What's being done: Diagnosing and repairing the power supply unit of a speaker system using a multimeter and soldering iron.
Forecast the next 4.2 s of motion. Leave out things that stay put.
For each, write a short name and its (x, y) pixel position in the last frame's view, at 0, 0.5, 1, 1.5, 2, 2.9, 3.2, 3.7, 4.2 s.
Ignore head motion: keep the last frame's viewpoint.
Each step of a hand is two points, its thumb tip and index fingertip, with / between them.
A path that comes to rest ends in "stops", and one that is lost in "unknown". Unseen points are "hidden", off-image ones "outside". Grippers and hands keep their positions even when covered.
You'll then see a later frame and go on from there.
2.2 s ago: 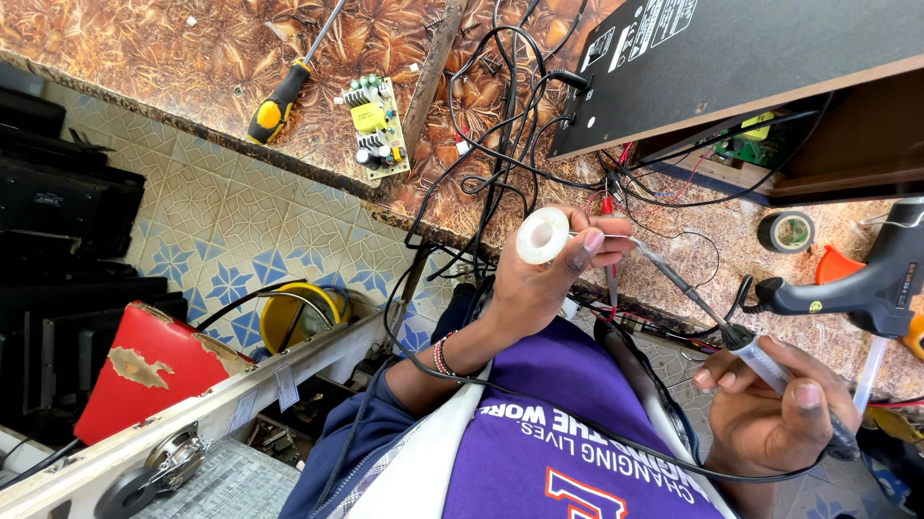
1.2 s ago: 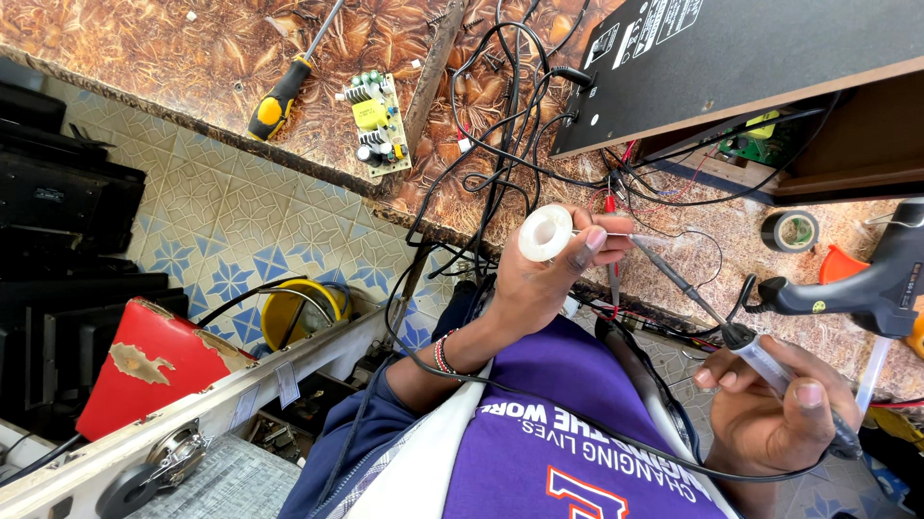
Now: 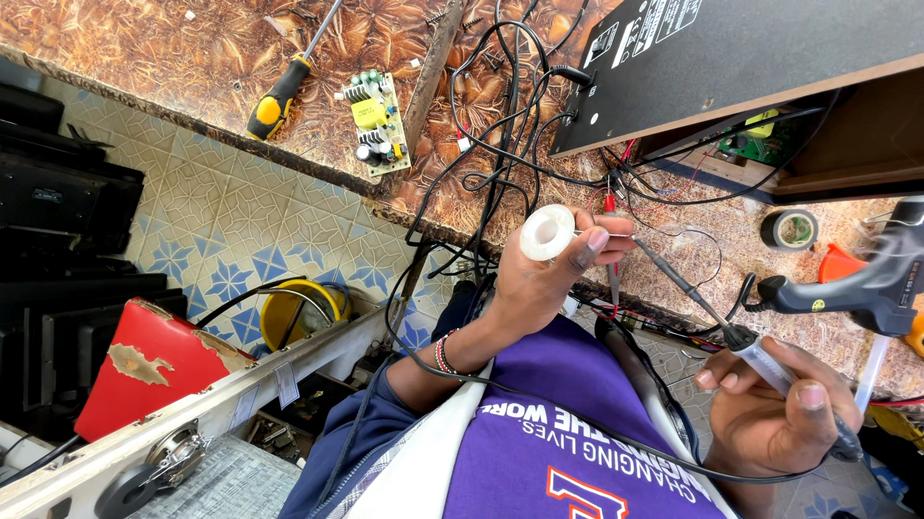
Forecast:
white solder wire spool: (547, 232) (548, 233) (549, 232) (548, 231) (565, 256) (700, 297) (717, 302) (700, 270) (699, 335)
soldering iron: (744, 343) (742, 342) (743, 344) (771, 355) (802, 357) (902, 452) (899, 436) outside (872, 377)
thin black wire: (693, 231) (693, 231) (693, 231) (693, 231) (693, 231) (693, 231) (693, 231) (702, 243) (715, 263)
left hand: (600, 234)/(600, 250) (601, 237)/(600, 252) (600, 236)/(601, 255) (602, 239)/(598, 251) (603, 274)/(604, 263) (695, 312)/(715, 291) (708, 321)/(711, 300) (740, 312)/(739, 316) (757, 383)/(752, 368)
right hand: (808, 390)/(769, 350) (807, 391)/(767, 350) (808, 391)/(768, 351) (837, 413)/(798, 369) (867, 423)/(835, 378) outside outside outside (743, 366)/(788, 396)

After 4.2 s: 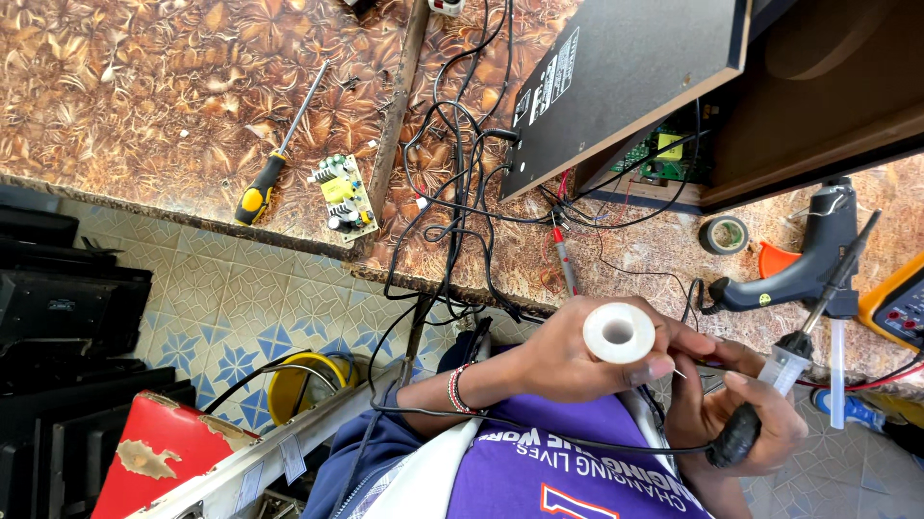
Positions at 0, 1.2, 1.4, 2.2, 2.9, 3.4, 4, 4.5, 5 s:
white solder wire spool: (618, 333) (591, 343) (594, 343) (589, 338) (587, 348) (573, 310) (573, 296) (580, 329) (527, 311)
soldering iron: (791, 352) (728, 308) (732, 302) (729, 310) (746, 307) (748, 297) (737, 293) (728, 287) (743, 342)
thin black wire: (642, 272) hidden hidden hidden hidden (612, 285) (627, 302) (648, 313) (608, 285)
left hand: (669, 366)/(667, 355) (656, 351)/(655, 342) (655, 343)/(650, 334) (643, 323)/(650, 322) (646, 322)/(653, 320) (607, 331)/(603, 302) (611, 319)/(614, 309) (633, 343)/(627, 329) (584, 315)/(581, 307)
right hand: (686, 362)/(728, 382) (670, 358)/(683, 357) (680, 353)/(696, 350) (673, 342)/(676, 357) (669, 342)/(697, 364) (671, 330)/(695, 350) (661, 328)/(687, 341) (655, 320)/(678, 335) (796, 471)/(769, 367)

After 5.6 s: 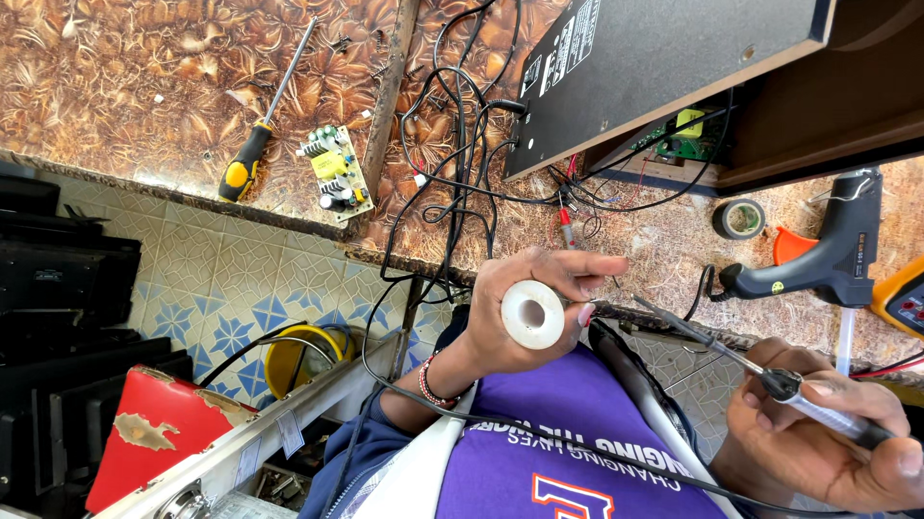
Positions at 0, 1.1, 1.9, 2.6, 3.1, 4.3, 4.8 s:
white solder wire spool: (531, 314) (532, 321) (534, 323) (533, 324) (538, 320) (609, 277) (548, 261)
soldering iron: (783, 385) (773, 383) (771, 383) (774, 383) (799, 386) outside outside
thin black wire: (614, 278) (616, 288) (615, 288) (616, 287) (617, 287) (671, 227) (671, 227)
left hand: (592, 309)/(583, 298) (590, 315)/(579, 305) (592, 317)/(582, 308) (591, 317)/(580, 308) (600, 317)/(591, 309) (684, 291)/(681, 281) (572, 274)/(564, 246)
right hand: (907, 453)/(807, 389) (889, 437)/(798, 392) (884, 433)/(792, 385) (881, 435)/(798, 386) (909, 464)/(827, 396) outside outside/(893, 512)

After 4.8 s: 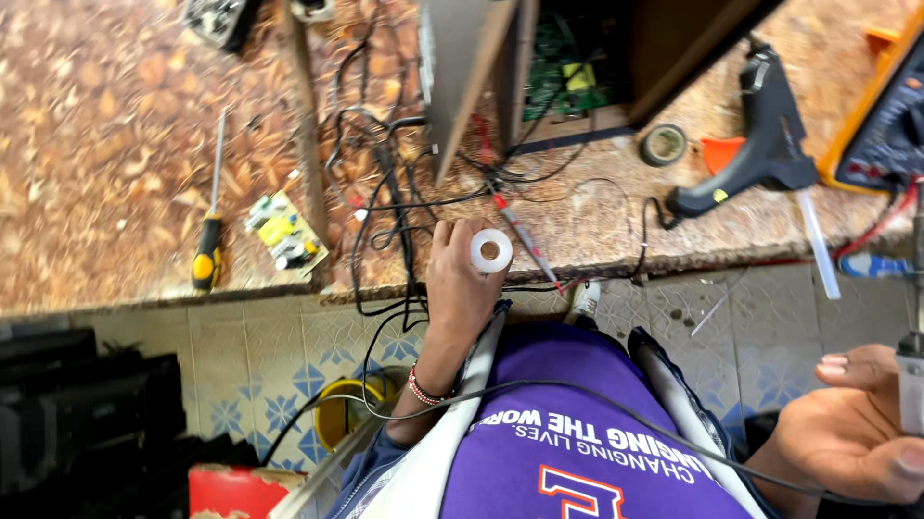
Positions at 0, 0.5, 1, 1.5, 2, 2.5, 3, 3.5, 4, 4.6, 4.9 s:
white solder wire spool: (491, 251) (475, 237) (463, 248) stops
soldering iron: (912, 352) (684, 322) (148, 73) (108, 52) outside outside stops
left hand: (507, 256)/(489, 233) (489, 269)/(457, 215) (435, 316)/(378, 263) (288, 352)/(290, 330) (319, 337)/(327, 322) (356, 308)/(382, 339) (532, 293)/(524, 324) (532, 268)/(528, 306) (536, 243)/(532, 287) (561, 228)/(553, 234) (599, 232)/(634, 200)
right hand: outside/(868, 375) (715, 379)/(705, 326) (131, 62)/(109, 26) (128, 45)/(103, 27) (145, 29)/(140, 15) (512, 425)/(477, 380) (641, 397)/(615, 349) (688, 304)/(679, 310) (583, 268)/(585, 264) (654, 300)/(648, 294) (685, 345)/(678, 332)

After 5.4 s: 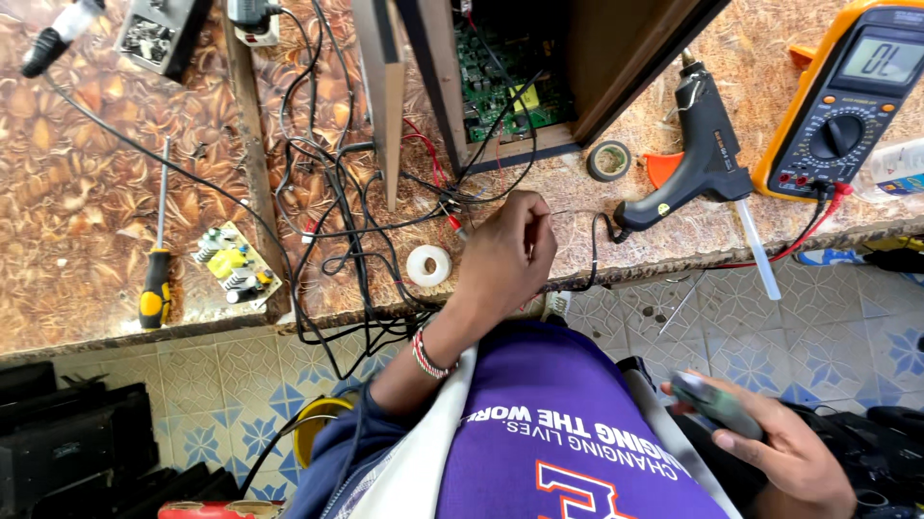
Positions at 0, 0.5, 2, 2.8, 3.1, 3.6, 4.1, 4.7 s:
green-handled cutting pliers: (715, 405) (552, 293) (605, 293) (573, 311) (576, 312) (547, 314) (549, 315) (560, 309)
thin black wire: (566, 212) (514, 243) (548, 187) stops
left hand: (549, 224)/(544, 222) (487, 262)/(498, 251) (418, 246)/(417, 231) (414, 244)/(418, 223) (408, 283)/(405, 279) (469, 283)/(468, 269) (506, 282)/(507, 273) (497, 282)/(500, 268)
right hand: (709, 434)/(678, 382) (546, 317)/(556, 313) (587, 310)/(585, 307) (562, 333)/(569, 346) (563, 333)/(569, 343) (542, 332)/(552, 330) (544, 328)/(547, 322) (549, 328)/(551, 341)

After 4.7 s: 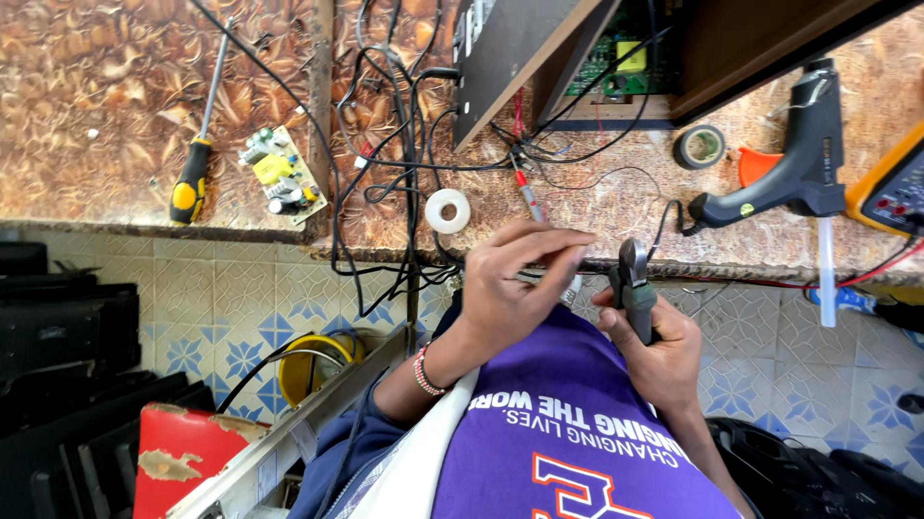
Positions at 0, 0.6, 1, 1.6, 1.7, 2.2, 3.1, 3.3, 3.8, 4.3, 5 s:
green-handled cutting pliers: (635, 291) (744, 288) (749, 221) (748, 227) (739, 227) stops
thin black wire: (625, 167) (625, 167) (625, 167) (625, 167) (625, 167) (625, 167) (625, 167) (625, 167) (558, 170) (542, 172) (594, 179)
left hand: (584, 249)/(592, 234) (544, 245)/(551, 226) (555, 256)/(558, 245) (517, 252)/(520, 247) (525, 256)/(527, 251) (563, 290)/(565, 282) (505, 245)/(511, 236) (496, 238)/(500, 236) (533, 213)/(523, 212) (522, 210)/(515, 207) unknown
right hand: (604, 310)/(603, 323) (719, 306)/(711, 285) (707, 227)/(734, 217) (728, 231)/(746, 226) (733, 235)/(741, 231) (569, 297)/(567, 289) (557, 249)/(551, 235) (598, 224)/(592, 214) (555, 172)/(557, 167) (554, 174)/(551, 171) (599, 275)/(583, 266)

